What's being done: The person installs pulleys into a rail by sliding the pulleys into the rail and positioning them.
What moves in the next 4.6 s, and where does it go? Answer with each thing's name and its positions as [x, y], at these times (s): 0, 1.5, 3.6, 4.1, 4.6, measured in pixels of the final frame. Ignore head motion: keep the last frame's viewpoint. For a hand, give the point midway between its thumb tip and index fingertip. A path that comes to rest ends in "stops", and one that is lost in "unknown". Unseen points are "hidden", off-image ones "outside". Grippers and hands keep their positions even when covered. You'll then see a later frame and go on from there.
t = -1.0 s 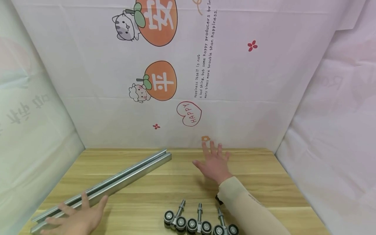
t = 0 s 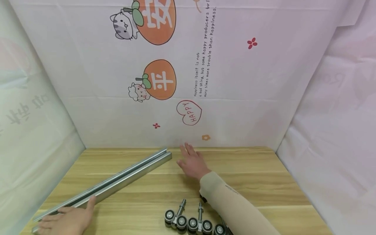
silver metal channel rail: [107, 187] [107, 187] [118, 189] [127, 185] [140, 180]
right hand: [183, 153] [167, 162] [170, 162] [177, 163] [189, 165]

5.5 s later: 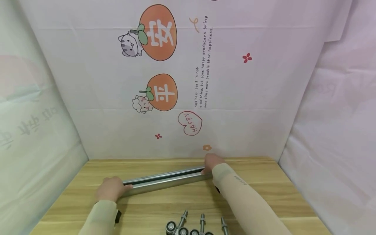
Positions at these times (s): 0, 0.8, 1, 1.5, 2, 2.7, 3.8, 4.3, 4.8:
silver metal channel rail: [164, 180] [176, 181] [178, 182] [179, 183] [179, 186] [180, 189] [180, 192] stops
left hand: [130, 187] [141, 184] [143, 184] [143, 181] [143, 183] [143, 186] stops
right hand: [208, 171] [222, 175] [224, 177] [226, 181] [227, 184] [229, 186] [229, 189] [230, 191] [235, 197]

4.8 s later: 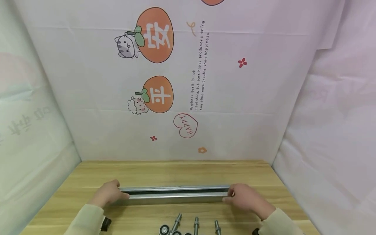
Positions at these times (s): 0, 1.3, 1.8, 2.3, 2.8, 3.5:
four-wheel metal pulley with bolt: [219, 232] [219, 232] [219, 229] [220, 229] [223, 229] [228, 228]
right hand: [229, 200] [223, 225] [225, 224] [224, 223] [225, 222] [229, 217]

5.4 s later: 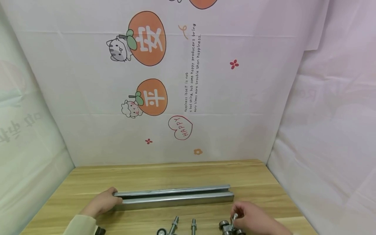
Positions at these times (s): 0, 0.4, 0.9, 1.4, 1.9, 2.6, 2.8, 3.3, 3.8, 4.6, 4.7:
four-wheel metal pulley with bolt: [231, 227] [232, 227] [232, 227] [238, 224] [244, 214] [249, 203] [250, 199] [250, 193] [246, 192] [240, 192] [240, 192]
right hand: [236, 221] [236, 221] [236, 219] [240, 213] [247, 204] [253, 194] [254, 189] [254, 184] [250, 182] [244, 182] [243, 182]

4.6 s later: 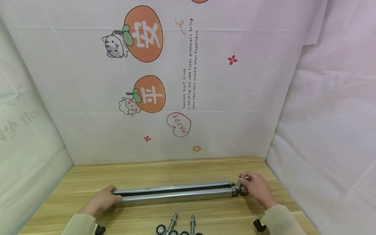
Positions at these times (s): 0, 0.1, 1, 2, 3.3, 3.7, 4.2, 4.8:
four-wheel metal pulley with bolt: [239, 188] [239, 188] [236, 188] [232, 187] [219, 185] [211, 185] [201, 186] [187, 187]
right hand: [242, 179] [242, 178] [238, 179] [236, 174] [222, 177] [214, 177] [202, 179] [188, 180]

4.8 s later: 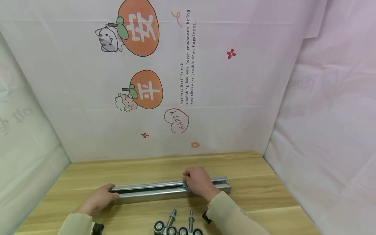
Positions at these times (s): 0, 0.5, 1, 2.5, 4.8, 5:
four-wheel metal pulley with bolt: [185, 184] [172, 186] [158, 186] hidden [111, 188] [110, 188]
right hand: [186, 178] [173, 179] [160, 182] [132, 191] [120, 191] [129, 190]

